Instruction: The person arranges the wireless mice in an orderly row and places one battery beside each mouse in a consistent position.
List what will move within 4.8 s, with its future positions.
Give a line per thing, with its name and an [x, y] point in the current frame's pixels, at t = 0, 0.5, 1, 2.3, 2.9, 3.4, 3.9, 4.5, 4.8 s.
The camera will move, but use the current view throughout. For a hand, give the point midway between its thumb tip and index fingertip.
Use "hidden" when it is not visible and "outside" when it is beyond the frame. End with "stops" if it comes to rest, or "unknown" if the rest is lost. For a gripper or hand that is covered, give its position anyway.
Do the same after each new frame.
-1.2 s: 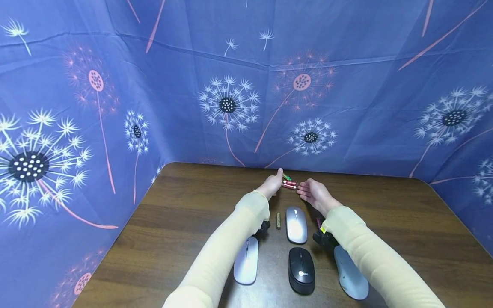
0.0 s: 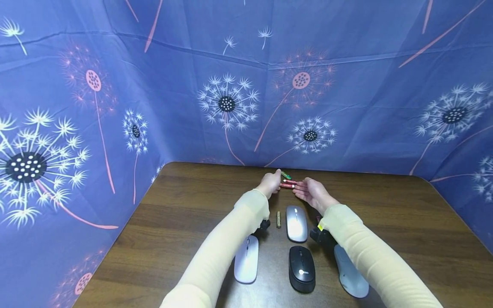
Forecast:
red AA battery: [287, 186] [285, 182] [282, 179] [276, 179] [260, 188] [247, 200] [235, 218] [228, 240] [228, 243]
left hand: [285, 175] [283, 176] [283, 175] [276, 181] [262, 191] [249, 207] [238, 226] [229, 249] [230, 252]
right hand: [306, 183] [304, 181] [301, 178] [288, 176] [270, 183] [255, 194] [242, 212] [234, 232] [234, 235]

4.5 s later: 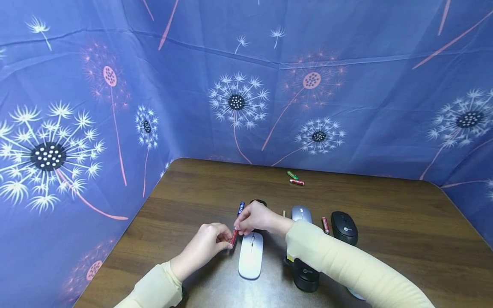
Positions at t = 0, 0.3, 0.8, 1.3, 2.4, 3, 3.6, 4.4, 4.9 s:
red AA battery: [234, 237] [234, 240] [235, 246] stops
left hand: [235, 246] [235, 250] [237, 256] [236, 257] [233, 257] [244, 233] [262, 193] [276, 173] [282, 168]
right hand: [240, 230] [240, 233] [241, 237] [240, 238] [247, 231] [267, 216] [295, 200] [324, 179] [321, 176]

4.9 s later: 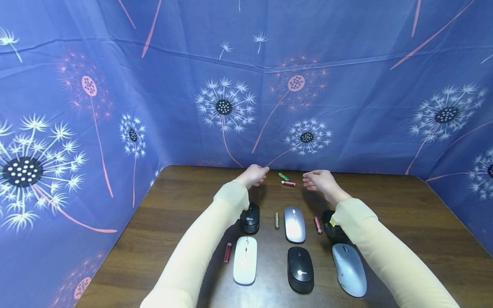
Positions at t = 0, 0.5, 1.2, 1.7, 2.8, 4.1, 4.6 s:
red AA battery: [288, 183] [288, 183] [288, 183] [287, 184] [289, 173] [287, 186] [282, 207]
left hand: [272, 171] [284, 175] [287, 174] [286, 177] [290, 169] [293, 188] [294, 213]
right hand: [311, 176] [308, 178] [304, 181] [305, 180] [301, 174] [295, 183] [290, 200]

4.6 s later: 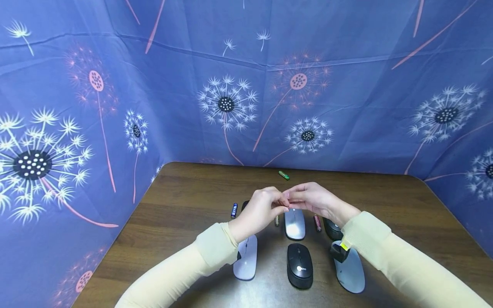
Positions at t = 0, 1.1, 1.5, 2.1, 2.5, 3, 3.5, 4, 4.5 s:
red AA battery: [283, 203] [277, 244] [278, 251] [279, 257] stops
left hand: [294, 210] [281, 254] [280, 260] [280, 264] [280, 266] [280, 266] [279, 267] [281, 248] [282, 209]
right hand: [291, 197] [283, 237] [284, 244] [285, 248] [284, 249] [285, 249] [286, 248] [292, 236] [298, 208]

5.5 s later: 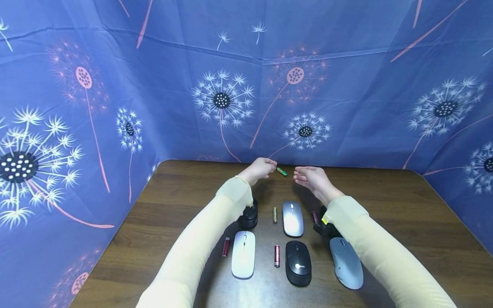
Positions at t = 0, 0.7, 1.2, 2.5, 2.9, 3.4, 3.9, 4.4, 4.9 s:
green AA battery: [281, 171] [281, 171] [281, 171] [283, 171] [284, 171] [289, 165] [299, 164] hidden hidden
left hand: [281, 165] [280, 166] [280, 170] [281, 168] [283, 167] [289, 162] [303, 161] [313, 175] [321, 199]
right hand: [303, 170] [299, 172] [298, 172] [298, 173] [295, 172] [301, 165] [304, 160] [312, 166] [318, 184]

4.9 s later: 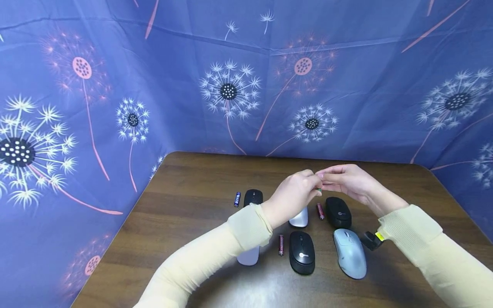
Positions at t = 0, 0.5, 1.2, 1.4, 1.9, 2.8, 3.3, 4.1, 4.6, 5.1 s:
green AA battery: hidden hidden [332, 234] [332, 240] [331, 249] [331, 250] [330, 250] [326, 246] stops
left hand: [327, 191] [337, 213] [339, 239] [336, 246] [334, 251] [335, 252] [334, 252] [297, 210] [230, 194] [211, 205]
right hand: [324, 176] [333, 198] [336, 225] [336, 230] [335, 237] [332, 239] [332, 236] [364, 200] [393, 200] [393, 218]

